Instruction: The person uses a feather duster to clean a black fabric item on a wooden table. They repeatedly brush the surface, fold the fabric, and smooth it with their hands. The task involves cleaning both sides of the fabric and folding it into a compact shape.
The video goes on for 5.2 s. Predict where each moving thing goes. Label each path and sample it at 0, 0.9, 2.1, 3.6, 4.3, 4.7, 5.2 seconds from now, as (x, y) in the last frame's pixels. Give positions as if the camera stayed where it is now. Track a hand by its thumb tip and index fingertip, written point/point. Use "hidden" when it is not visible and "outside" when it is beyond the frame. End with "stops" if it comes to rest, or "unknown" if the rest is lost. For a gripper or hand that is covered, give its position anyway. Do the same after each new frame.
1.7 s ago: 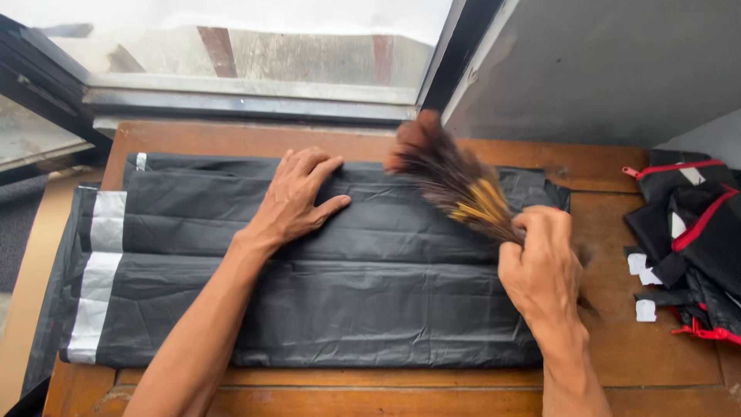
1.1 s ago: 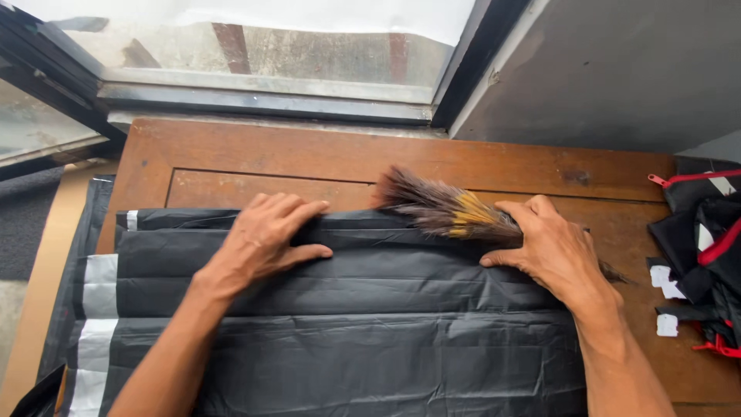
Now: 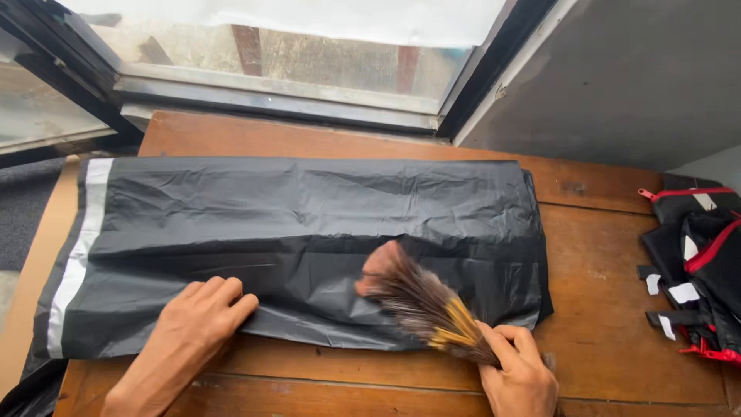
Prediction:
brown and yellow feather duster: (442, 321) (445, 244) (488, 251) (424, 231) (402, 236) (412, 214) (522, 227)
black fabric garment with reflective stripe: (303, 253) (317, 237) (317, 237) (317, 237) (317, 237) (317, 237) (355, 253)
left hand: (233, 312)/(238, 318) (432, 244)/(433, 198) (452, 244)/(454, 209) (399, 212)/(405, 180) (393, 193)/(386, 157) (386, 192)/(378, 153) (363, 178)/(362, 144)
right hand: (489, 355)/(479, 322) (465, 302)/(471, 261) (486, 308)/(492, 273) (421, 283)/(423, 251) (409, 286)/(410, 254) (401, 266)/(411, 235) (505, 275)/(516, 245)

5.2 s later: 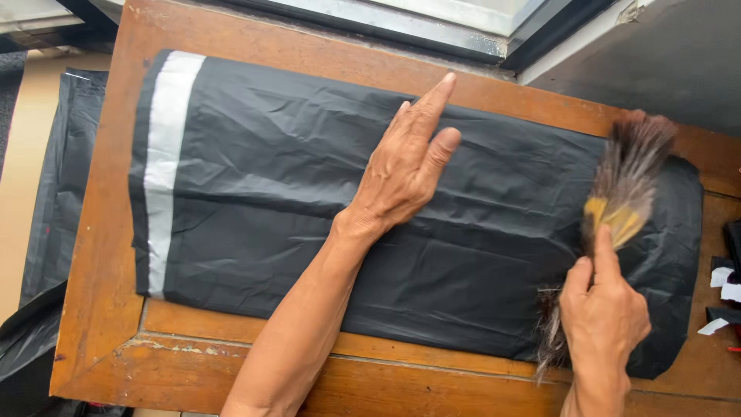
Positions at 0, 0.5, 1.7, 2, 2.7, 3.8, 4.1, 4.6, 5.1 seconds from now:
brown and yellow feather duster: (617, 208) (429, 185) (521, 189) (485, 180) (416, 180) (246, 138) (380, 215) (406, 229) (314, 145)
black fabric garment with reflective stripe: (411, 226) (450, 237) stops
left hand: (451, 136)/(448, 81) (405, 119)/(419, 69) (426, 129)/(431, 82) (426, 124)/(429, 84) (424, 248)/(413, 198) (265, 188)/(247, 151) (373, 268)/(384, 239) (393, 284)/(414, 251) (327, 209)/(332, 171)
right hand: (582, 264)/(601, 228) (419, 247)/(420, 207) (490, 249)/(507, 216) (468, 238)/(479, 197) (476, 157)/(482, 129) (430, 144)/(436, 126) (433, 144)/(444, 131) (440, 139)/(443, 122) (448, 138)/(449, 123)

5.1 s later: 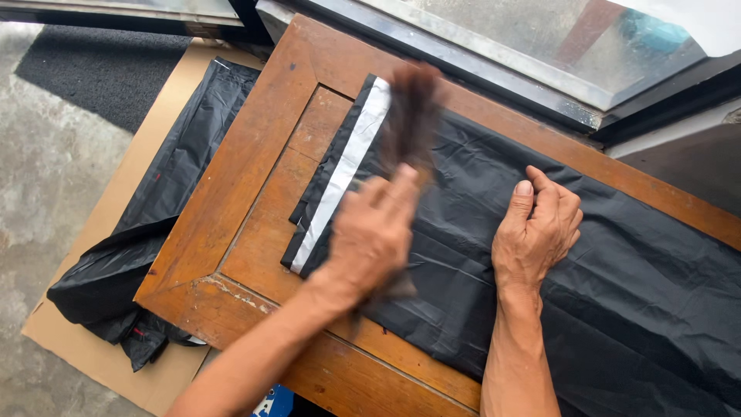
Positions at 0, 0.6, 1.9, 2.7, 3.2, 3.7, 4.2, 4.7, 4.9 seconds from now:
brown and yellow feather duster: (405, 160) (380, 129) (573, 230) (637, 283) outside outside (599, 293) (573, 296) (654, 328)
left hand: (400, 216)/(414, 185) (379, 177)/(393, 144) (408, 205)/(413, 162) (544, 275)/(568, 230) (565, 284)/(586, 238) (566, 282)/(583, 235) (562, 282)/(578, 235) (543, 278)/(563, 243) (563, 281)/(579, 235)
right hand: (526, 184)/(530, 171) (527, 182)/(531, 169) (541, 267)/(566, 231) (597, 318)/(620, 286) (690, 374)/(725, 349) (693, 383)/(707, 346) (581, 351)/(588, 314) (571, 361)/(574, 325) (642, 395)/(644, 347)

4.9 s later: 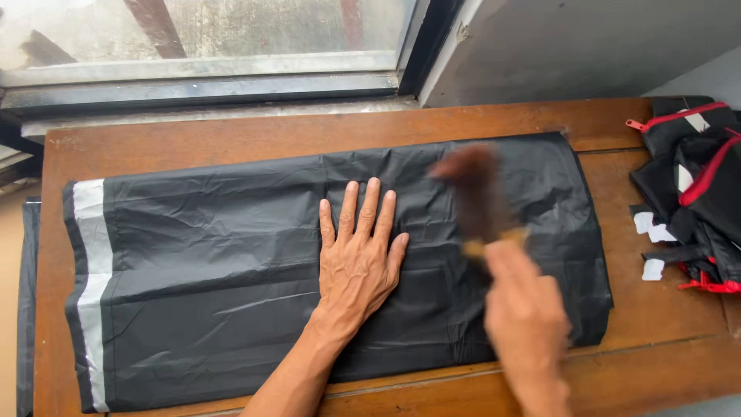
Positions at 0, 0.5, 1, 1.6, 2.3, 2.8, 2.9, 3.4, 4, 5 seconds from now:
brown and yellow feather duster: (490, 229) (636, 313) (621, 331) (725, 336) outside (683, 231) (710, 111) (626, 188) (573, 289) outside
black fabric garment with reflective stripe: (338, 269) (338, 269) (338, 269) (366, 281) (382, 342) (341, 285) (341, 280) (341, 242) (328, 271) (339, 298)
left hand: (405, 235)/(392, 193) (407, 237)/(394, 195) (406, 240)/(393, 200) (426, 347)/(451, 307) outside (96, 230)/(126, 202) (118, 173)/(144, 162) (160, 109)/(170, 90) (187, 296)/(117, 248) outside/(152, 390)
right hand: (510, 286)/(489, 249) (603, 326)/(626, 338) (577, 343)/(589, 351) (662, 324)/(655, 336) (688, 359)/(683, 399) outside/(717, 113) (713, 74)/(679, 100) (582, 207)/(601, 202) (537, 318)/(583, 280) outside

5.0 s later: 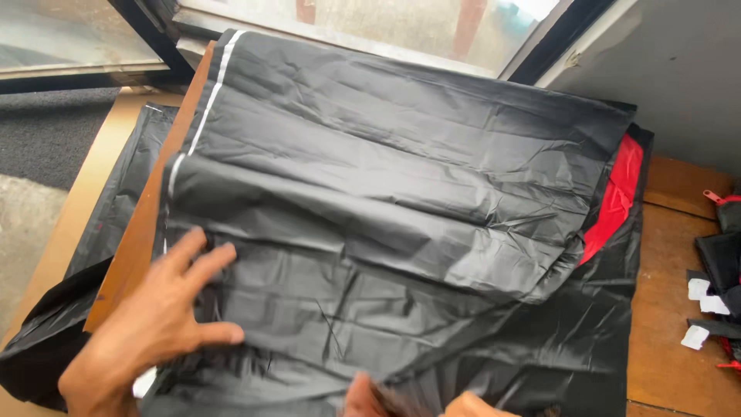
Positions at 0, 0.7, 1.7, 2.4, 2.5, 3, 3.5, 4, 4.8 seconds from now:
brown and yellow feather duster: (399, 405) (514, 387) (516, 158) (456, 155) (505, 160) (499, 157) (547, 160) (438, 144) (375, 129)
black fabric garment with reflective stripe: (388, 249) (403, 259) (337, 231) (369, 226) stops
left hand: (233, 339)/(223, 257) (379, 213)/(383, 160) (437, 235)/(441, 176) (464, 216)/(447, 164) (471, 221)/(467, 156) (483, 213)/(472, 156) (476, 209)/(467, 147) (441, 168)/(434, 162) (242, 103)/(253, 90)
right hand: outside (662, 360)/(635, 355) (508, 211)/(545, 164) (480, 230)/(482, 189) (509, 235)/(518, 197) (498, 241)/(509, 201) (550, 243)/(554, 209) (480, 202)/(471, 171) (407, 194)/(396, 157)

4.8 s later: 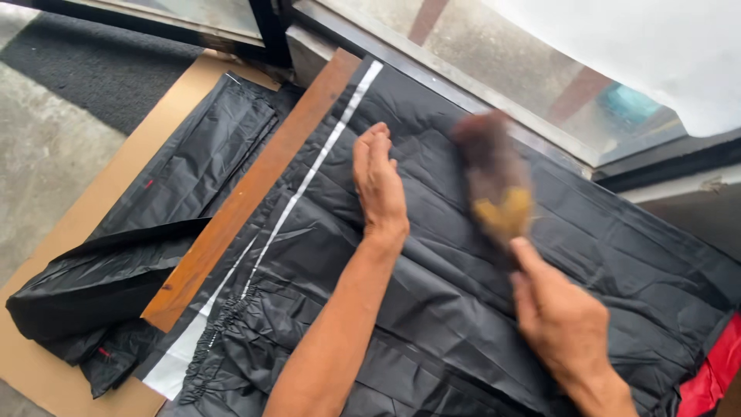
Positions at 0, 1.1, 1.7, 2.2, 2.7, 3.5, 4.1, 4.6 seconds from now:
brown and yellow feather duster: (500, 203) (429, 203) (457, 324) (435, 332) (388, 353) (549, 373) outside outside
black fabric garment with reflective stripe: (434, 278) (434, 278) (434, 278) (434, 278) (434, 278) (434, 278) (434, 278) (471, 303)
left hand: (380, 141)/(387, 125) (422, 162)/(410, 133) (431, 173)/(417, 137) (364, 234)/(373, 195) (351, 286)/(347, 225) (454, 356)/(472, 298) outside/(478, 398) outside
right hand: (516, 280)/(517, 240) (425, 273)/(439, 236) (481, 415)/(474, 375) outside/(470, 391) outside/(420, 394) outside outside outside

